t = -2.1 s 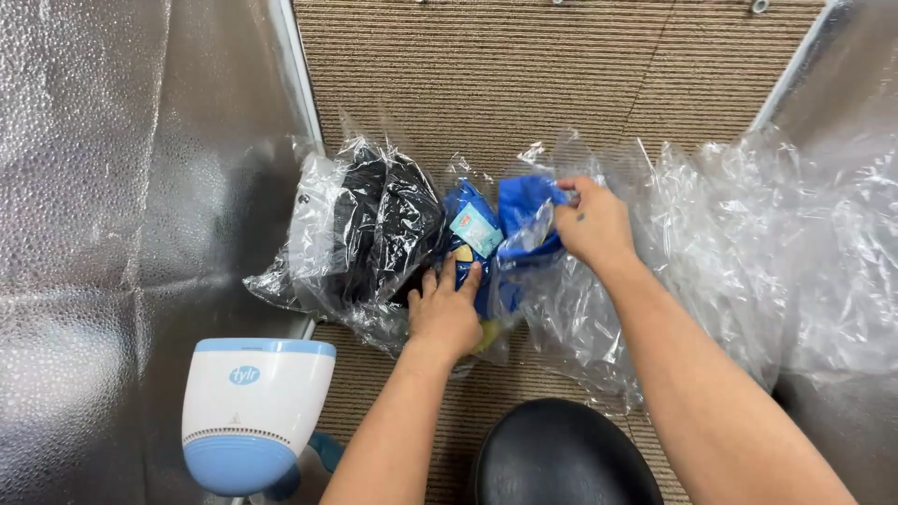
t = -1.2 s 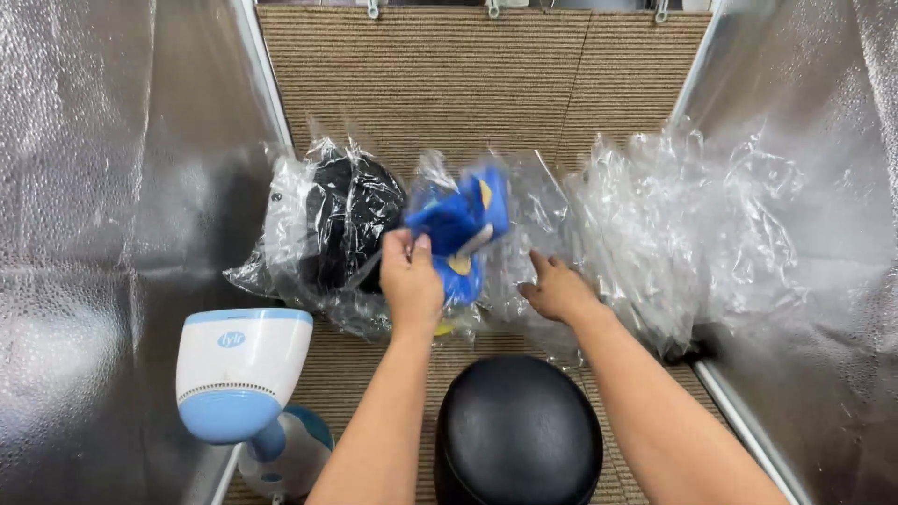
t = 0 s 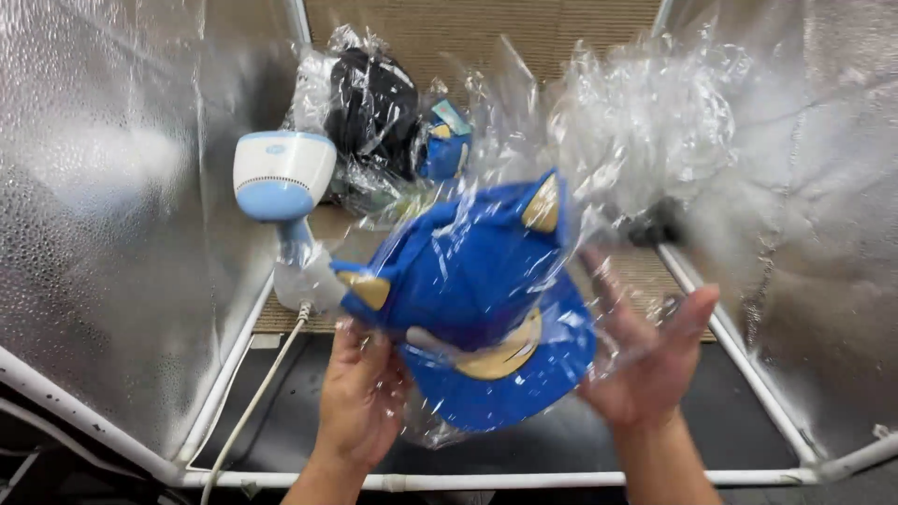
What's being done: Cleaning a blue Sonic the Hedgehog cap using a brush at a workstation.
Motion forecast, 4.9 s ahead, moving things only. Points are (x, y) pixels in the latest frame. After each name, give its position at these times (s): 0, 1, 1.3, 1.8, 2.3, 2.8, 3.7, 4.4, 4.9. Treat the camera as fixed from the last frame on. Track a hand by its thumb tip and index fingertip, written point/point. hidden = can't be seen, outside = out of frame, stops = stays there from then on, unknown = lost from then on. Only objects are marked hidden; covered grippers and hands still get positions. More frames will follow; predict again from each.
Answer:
blue Sonic cap: (474, 295) (455, 390) (415, 400) (409, 428) (401, 443) (419, 450) (623, 415) (593, 305) (553, 160)
clear plastic cap bag: (505, 302) (507, 415) (514, 403) (509, 418) (511, 430) (530, 440) (502, 429) (561, 418) (558, 425)
left hand: (384, 335)/(378, 315) (402, 366)/(389, 357) (349, 378)/(342, 371) (338, 387)/(338, 384) (340, 394)/(334, 396) (355, 404)/(354, 400) (332, 384)/(310, 407) (352, 389)/(342, 376) (415, 372)/(413, 341)
right hand: (715, 291)/(578, 250) (577, 395)/(610, 346) (623, 397)/(631, 353) (651, 373)/(655, 374) (679, 381)/(697, 338) (715, 395)/(695, 385) (700, 413)/(690, 368) unknown

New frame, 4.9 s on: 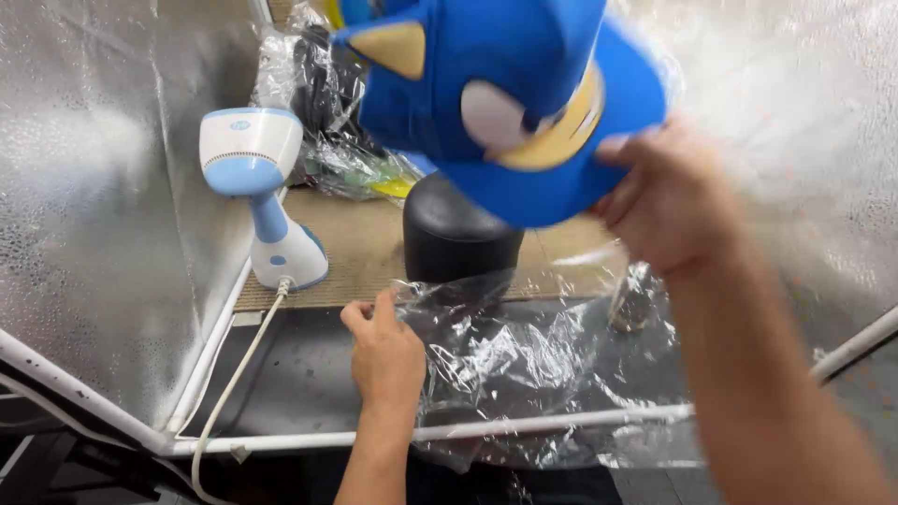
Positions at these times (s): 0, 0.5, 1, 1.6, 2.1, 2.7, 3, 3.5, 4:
blue Sonic cap: (505, 98) (488, 221) (505, 265) (501, 276) (477, 209) (470, 218) (474, 223) (469, 233) (470, 246)
left hand: (396, 326)/(393, 298) (428, 247)/(423, 218) (437, 253)/(436, 237) (444, 258)/(442, 239) (427, 246)/(424, 228) (426, 252)/(404, 225) (429, 253)/(403, 222) (416, 264)/(394, 241) (424, 273)/(397, 239)
right hand: (602, 148)/(607, 108) (514, 269)/(508, 227) (523, 215)/(500, 229) (503, 249)/(499, 234) (481, 119)/(482, 107) (507, 144)/(507, 154) (513, 176)/(513, 177) (507, 182)/(497, 176) (504, 195)/(504, 189)

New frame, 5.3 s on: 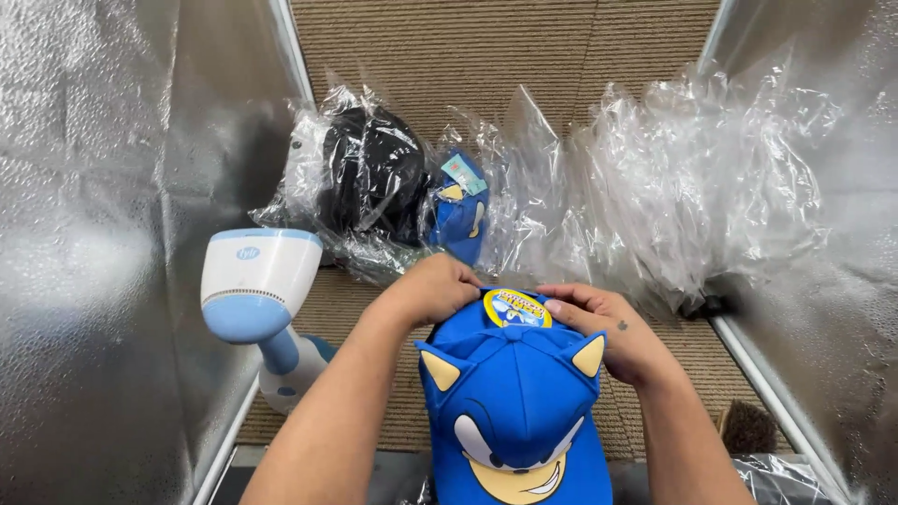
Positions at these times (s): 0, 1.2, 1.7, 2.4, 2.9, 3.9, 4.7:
blue Sonic cap: (514, 400) (517, 403) (521, 403) (525, 429) (493, 368) (504, 372) (506, 352)
clear plastic cap bag: (765, 483) (765, 483) (765, 483) (765, 483) (765, 483) (765, 483) outside
left hand: (482, 292)/(485, 289) (485, 298)/(483, 292) (487, 294)/(486, 289) (441, 456)/(416, 429) (431, 409)/(408, 374) (438, 406)/(418, 377) outside/(363, 499)
right hand: (548, 306)/(537, 292) (585, 334)/(572, 311) (582, 342)/(570, 316) (598, 374)/(572, 343) (548, 402)/(555, 337) (564, 447)/(570, 407) outside

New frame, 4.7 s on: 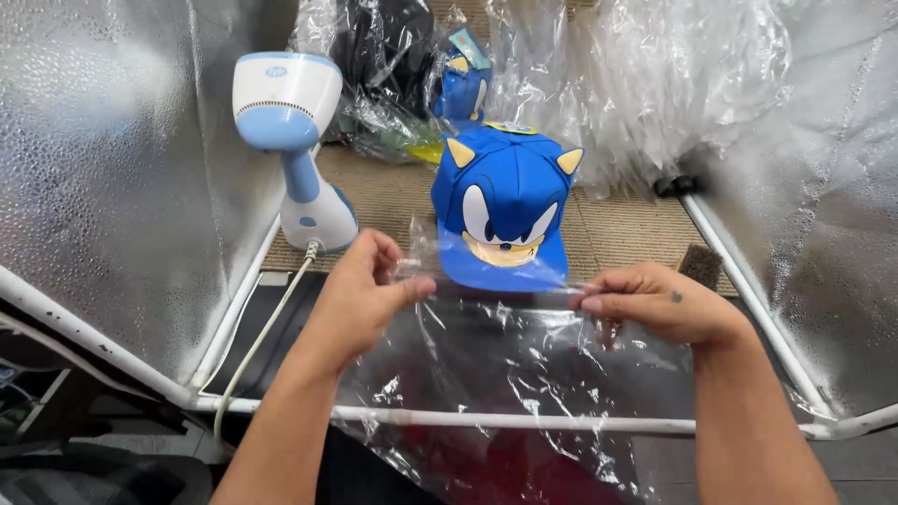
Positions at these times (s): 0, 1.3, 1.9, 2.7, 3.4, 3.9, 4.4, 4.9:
clear plastic cap bag: (505, 372) (572, 308) (790, 267) outside outside (743, 48) (722, 68) hidden
pile of empty plastic bags: (659, 87) (659, 87) (659, 87) (659, 87) (627, 63) (656, 49) (644, 63) (648, 72)
left hand: (429, 277)/(391, 261) (420, 380)/(411, 372) (627, 83)/(625, 63) (832, 23)/outside (670, 53)/(662, 49) (674, 32)/outside (694, 99)/(698, 67) (647, 42)/(648, 27)
right hand: (594, 303)/(579, 313) (745, 414)/(751, 396) outside outside (822, 61)/outside outside (734, 42)/(723, 67) (690, 39)/(702, 15)

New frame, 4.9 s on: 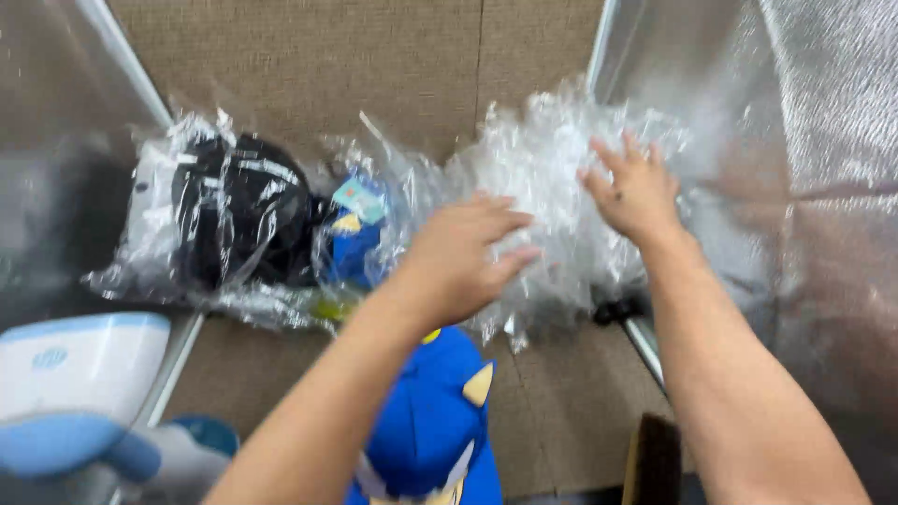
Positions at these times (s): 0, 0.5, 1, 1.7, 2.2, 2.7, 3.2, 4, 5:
blue Sonic cap: (432, 418) (407, 462) outside outside outside outside outside outside outside
wooden bristle brush: (654, 460) (654, 460) (654, 460) (654, 460) (651, 435) (641, 428) (580, 346) (442, 335) (481, 378)
pile of empty plastic bags: (554, 203) (564, 235) stops
left hand: (531, 257)/(531, 228) (359, 480)/(323, 411) outside outside outside (446, 467)/(403, 406) outside outside outside
right hand: (587, 180)/(595, 152) (467, 396)/(464, 339) outside/(505, 440) outside outside/(643, 463) outside/(684, 458) (636, 387)/(640, 374) (431, 406)/(439, 378) (475, 444)/(469, 419)

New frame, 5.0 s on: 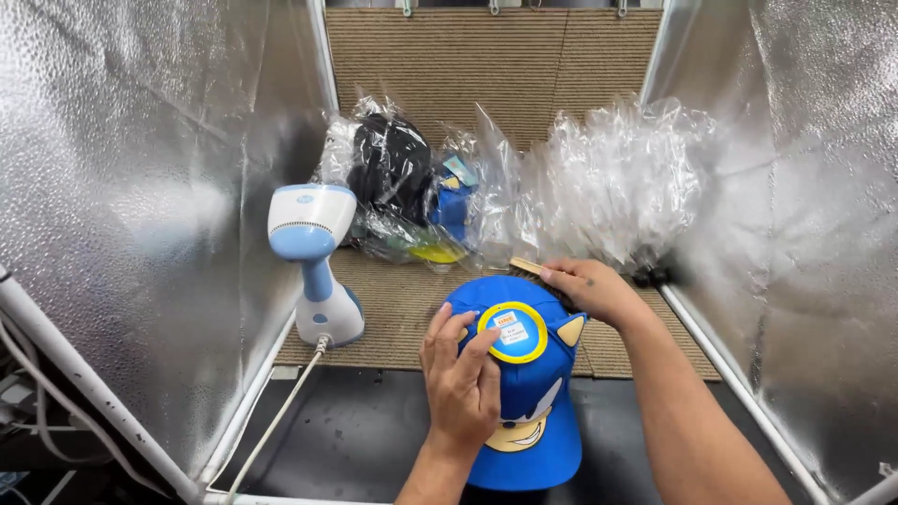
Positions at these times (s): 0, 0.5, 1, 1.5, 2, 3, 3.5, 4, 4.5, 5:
blue Sonic cap: (522, 379) (522, 366) (519, 378) (522, 378) (520, 381) (523, 377) (508, 375) (509, 376) (505, 385) (482, 377)
wooden bristle brush: (540, 278) (513, 256) (540, 271) (516, 266) (513, 268) (545, 275) (511, 304) (584, 342) (559, 299) (579, 362)
left hand: (484, 347)/(499, 329) (484, 345)/(500, 329) (487, 347)/(497, 328) (486, 348)/(500, 331) (483, 357)/(500, 336) (492, 354)/(495, 328) (453, 277)/(448, 276) (462, 289)/(461, 286) (455, 286)/(458, 290) (456, 309)/(443, 278)
right hand: (542, 265)/(535, 270) (516, 260)/(514, 267) (537, 254)/(533, 261) (521, 265)/(516, 269) (517, 268)/(509, 268) (561, 281)/(550, 283) (540, 311)/(530, 288) (562, 314)/(554, 318) (550, 283)/(551, 293) (590, 353)/(585, 336)

